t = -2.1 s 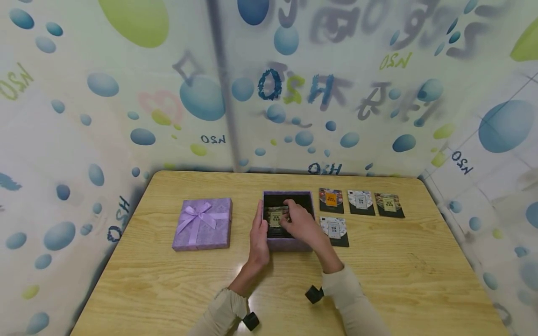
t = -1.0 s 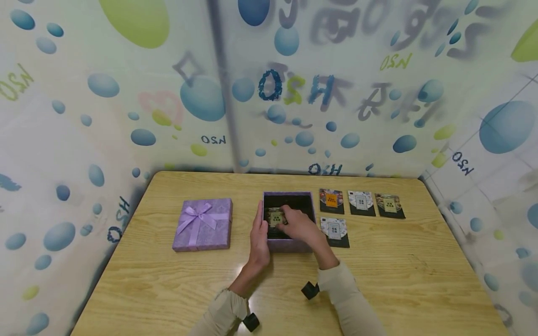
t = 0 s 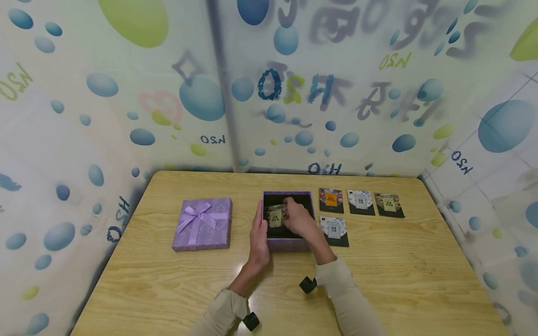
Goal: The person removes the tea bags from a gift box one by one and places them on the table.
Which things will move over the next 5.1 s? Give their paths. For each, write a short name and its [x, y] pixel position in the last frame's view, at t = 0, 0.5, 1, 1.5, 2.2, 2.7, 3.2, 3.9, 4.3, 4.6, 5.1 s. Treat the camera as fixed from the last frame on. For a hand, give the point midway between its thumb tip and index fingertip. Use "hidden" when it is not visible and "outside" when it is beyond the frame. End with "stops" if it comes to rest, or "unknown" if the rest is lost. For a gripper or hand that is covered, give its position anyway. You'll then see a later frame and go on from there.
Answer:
dark tea bag with pale green label: [276, 217] [276, 217] [276, 216] [276, 214] [280, 210] [284, 208] [291, 207] [299, 210] [305, 212] [310, 212] [318, 213]
right hand: [279, 210] [278, 208] [276, 206] [277, 204] [282, 200] [286, 197] [295, 195] [303, 199] [311, 200] [315, 202] [325, 202]

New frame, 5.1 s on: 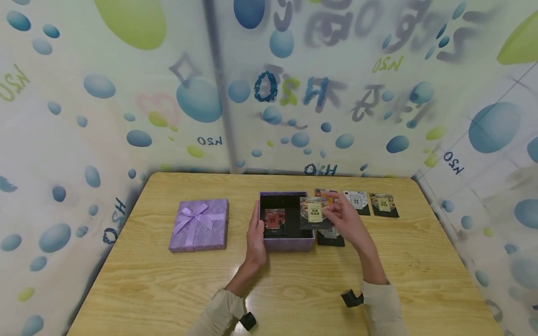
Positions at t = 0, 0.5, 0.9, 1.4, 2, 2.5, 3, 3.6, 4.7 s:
dark tea bag with pale green label: [314, 213] [329, 209] [341, 210] [357, 213] [362, 224] [362, 229] stops
right hand: [320, 202] [337, 201] [349, 201] [363, 209] [367, 218] [369, 224] [369, 225] [366, 227] [371, 215]

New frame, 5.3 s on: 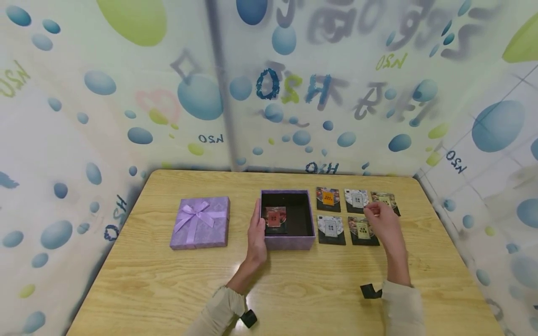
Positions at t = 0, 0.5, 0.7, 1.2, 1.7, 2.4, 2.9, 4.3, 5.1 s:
right hand: [361, 209] [337, 203] [326, 200] [308, 202] [299, 204] [282, 206] [272, 213] [274, 212] [271, 219]

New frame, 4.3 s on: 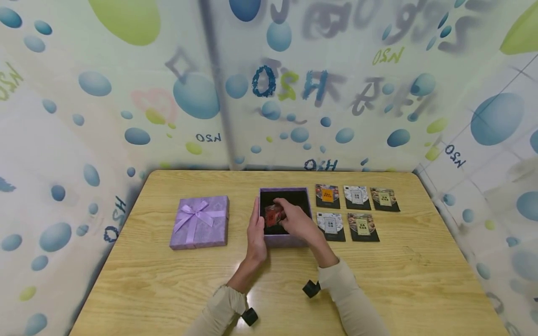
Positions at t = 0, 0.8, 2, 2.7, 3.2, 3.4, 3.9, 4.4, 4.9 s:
dark tea bag with red label: [273, 217] [272, 221] [272, 219] [279, 208] [291, 202] [297, 203] [305, 206] [310, 207] [320, 206]
right hand: [273, 211] [270, 217] [270, 220] [280, 203] [294, 197] [301, 195] [311, 196] [316, 198] [327, 197]

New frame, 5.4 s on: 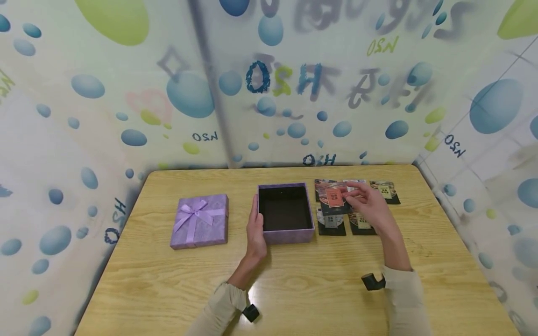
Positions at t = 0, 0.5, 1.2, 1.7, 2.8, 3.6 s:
dark tea bag with red label: [335, 199] [350, 198] [367, 201] [383, 205] [392, 218] [392, 219]
right hand: [342, 190] [358, 190] [375, 193] [390, 197] [402, 212] [399, 214]

